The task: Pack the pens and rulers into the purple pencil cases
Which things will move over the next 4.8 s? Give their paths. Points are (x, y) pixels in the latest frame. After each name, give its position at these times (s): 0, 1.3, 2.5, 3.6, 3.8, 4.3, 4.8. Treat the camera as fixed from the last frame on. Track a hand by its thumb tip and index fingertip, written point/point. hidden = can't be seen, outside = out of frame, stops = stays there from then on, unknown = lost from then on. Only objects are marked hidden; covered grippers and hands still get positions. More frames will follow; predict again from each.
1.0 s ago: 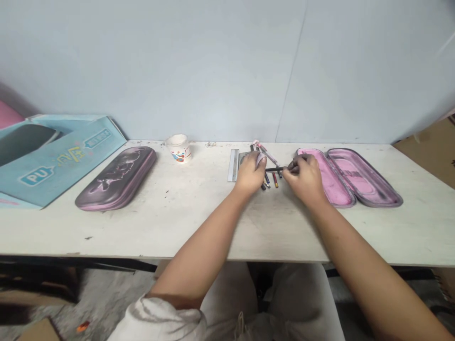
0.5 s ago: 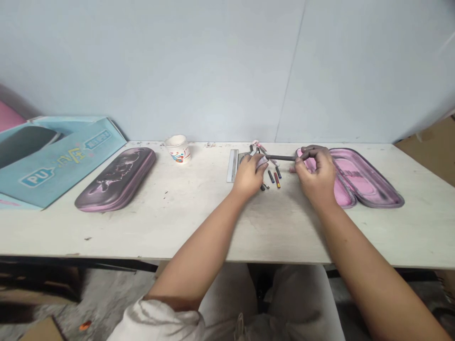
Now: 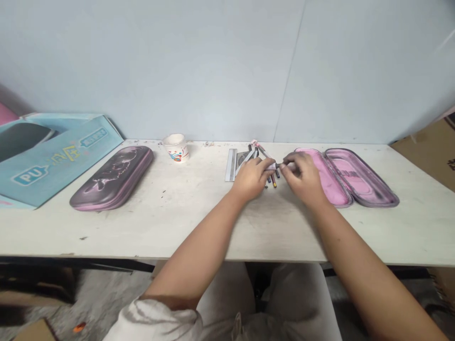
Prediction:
thick pale pink pen: (271, 167) (276, 165) (238, 163) (241, 167) (241, 169) (277, 161) (277, 166)
left hand: (273, 169)/(274, 163) (279, 170)/(281, 169) (225, 143)/(244, 152) (227, 149)/(239, 159) (227, 150)/(238, 160) (277, 157)/(278, 167) (280, 157)/(283, 169)
right hand: (288, 163)/(286, 163) (286, 161)/(287, 157) (277, 164)/(261, 172) (276, 161)/(259, 177) (275, 161)/(258, 178) (279, 161)/(275, 153) (282, 160)/(279, 154)

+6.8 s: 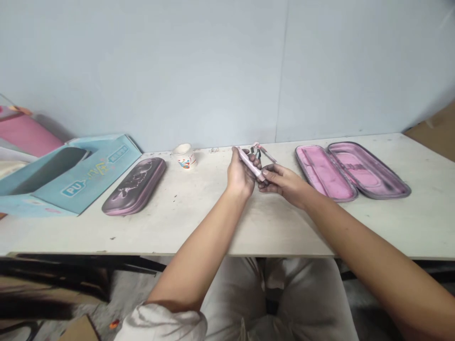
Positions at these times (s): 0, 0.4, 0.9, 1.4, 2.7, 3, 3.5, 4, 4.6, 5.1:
thick pale pink pen: (250, 165) (350, 149) (361, 161) (371, 172) stops
slim lilac pen with pink end: (268, 154) (268, 154) (268, 154) (268, 154) (268, 154) (268, 154) (268, 154) (268, 154) (255, 154) (259, 177)
left hand: (235, 145)/(248, 153) (350, 162)/(345, 161) (344, 177)/(342, 171) (248, 177)/(253, 175) (381, 179)/(374, 168) (327, 158)/(329, 153) (254, 167)/(252, 161) (256, 169)/(257, 166) (254, 160)/(258, 166) (255, 161)/(258, 161)
right hand: (262, 171)/(263, 173) (366, 157)/(355, 157) (364, 171)/(364, 171) (261, 187)/(264, 183) (392, 170)/(395, 172) (377, 168)/(376, 169) (290, 166)/(292, 166) (274, 159)/(280, 159) (263, 166)/(265, 161) (282, 157)/(282, 155)

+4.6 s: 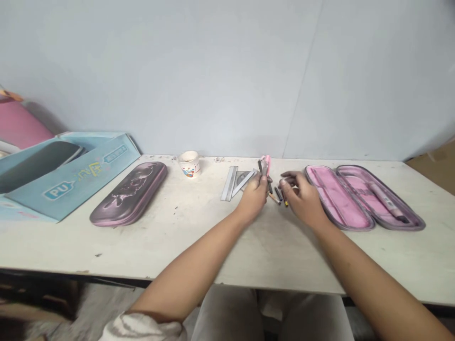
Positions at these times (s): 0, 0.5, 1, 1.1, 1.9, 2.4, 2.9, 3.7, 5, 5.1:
slim lilac pen with pink end: (266, 169) (268, 193) (280, 179) (275, 178) (296, 183) (294, 184) (293, 185) hidden (297, 183) (293, 183)
dark ink cartridge: (289, 187) (289, 187) (289, 187) (289, 187) (289, 187) (289, 187) (289, 187) (278, 180) (274, 172) (272, 172)
left hand: (269, 177)/(272, 184) (271, 178)/(274, 179) (263, 173)/(262, 173) (265, 174)/(263, 174) (264, 174)/(259, 177) (267, 177)/(260, 177) (271, 182)/(270, 180) (269, 186)/(270, 180) stops
right hand: (280, 184)/(280, 178) (299, 177)/(299, 175) (287, 183)/(289, 181) (290, 181)/(289, 179) (301, 188)/(304, 185) (281, 197)/(281, 195) (293, 191)/(297, 190) (288, 189)/(283, 186) (298, 186)/(301, 180) (297, 189)/(299, 185)

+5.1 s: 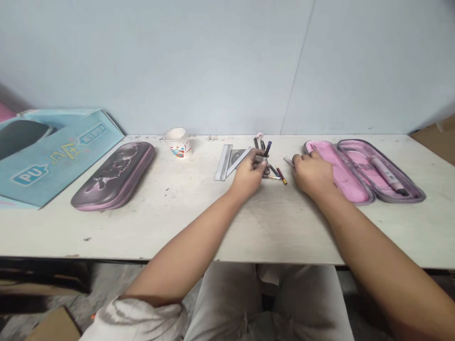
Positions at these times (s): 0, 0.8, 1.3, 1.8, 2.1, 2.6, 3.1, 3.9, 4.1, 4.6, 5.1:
slim lilac pen with pink end: (289, 162) (277, 163) (278, 160) (279, 161) (279, 159) (277, 163) (277, 163) (279, 151) (270, 155) (279, 166) (288, 163)
left hand: (266, 163)/(267, 157) (266, 170)/(271, 159) (262, 168)/(270, 153) (263, 167)/(269, 155) (261, 167)/(268, 155) (262, 167)/(269, 155) (262, 167)/(268, 156) (267, 156)/(262, 142) (273, 159)/(275, 151) (282, 173)/(272, 179) (286, 176)/(280, 185)
right hand: (294, 166)/(296, 162) (294, 155)/(289, 156) (293, 154)/(293, 160) (290, 158)/(289, 157) (289, 159)/(288, 158) (290, 159)/(288, 160) (290, 158)/(291, 163) (300, 147)/(299, 161) (290, 153)/(289, 165) (306, 146)/(316, 142) (295, 152)/(295, 150)

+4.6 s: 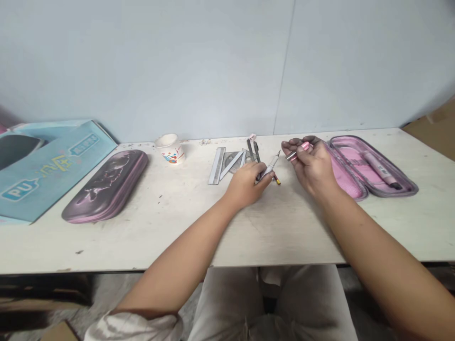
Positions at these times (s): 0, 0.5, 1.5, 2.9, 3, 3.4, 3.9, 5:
slim lilac pen with pink end: (270, 168) (278, 165) (383, 138) (366, 169) stops
dark ink cartridge: (268, 172) (268, 172) (268, 172) (276, 170) (288, 170) (380, 157) hidden hidden
short red pencil with yellow end: (277, 179) (277, 179) (277, 179) (277, 179) (277, 179) (277, 179) (277, 179) (279, 165)
left hand: (274, 174)/(265, 181) (277, 177)/(273, 187) (389, 190)/(377, 175) (272, 168)/(271, 172) (282, 168)/(282, 173) (361, 167)/(361, 157) (388, 189)/(375, 176) (252, 173)/(255, 167)
right hand: (295, 147)/(305, 142) (284, 153)/(285, 151) (379, 149)/(379, 153) (276, 172)/(278, 171) (286, 175)/(288, 173) (378, 166)/(378, 164) (395, 169)/(396, 171) (280, 170)/(285, 168)

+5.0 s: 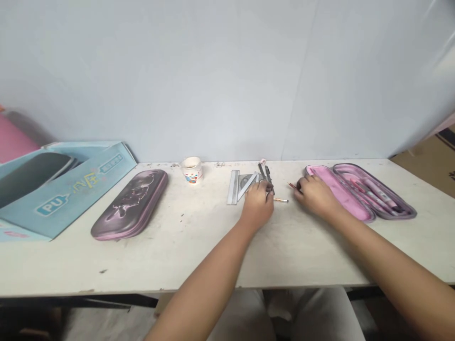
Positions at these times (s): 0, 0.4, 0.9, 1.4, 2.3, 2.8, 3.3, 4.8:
short red pencil with yellow end: (293, 187) (278, 190) (292, 182) (289, 179) (282, 186) (282, 188) (284, 195) (284, 194)
small pink pencil sharpener: (263, 161) (263, 161) (263, 161) (267, 166) (280, 182) (282, 186) (281, 191) (278, 193)
left hand: (271, 193)/(273, 188) (273, 188)/(274, 193) (263, 174)/(260, 180) (265, 157)/(255, 158) (283, 175)/(279, 184) (285, 180)/(285, 184) (288, 192)/(285, 194) (285, 188)/(281, 192)
right hand: (295, 191)/(298, 189) (285, 193)/(279, 191) (300, 183)/(298, 183) (300, 178)/(299, 181) (292, 189)/(286, 186) (290, 191)/(286, 190) (293, 198)/(289, 201) (294, 198)/(291, 201)

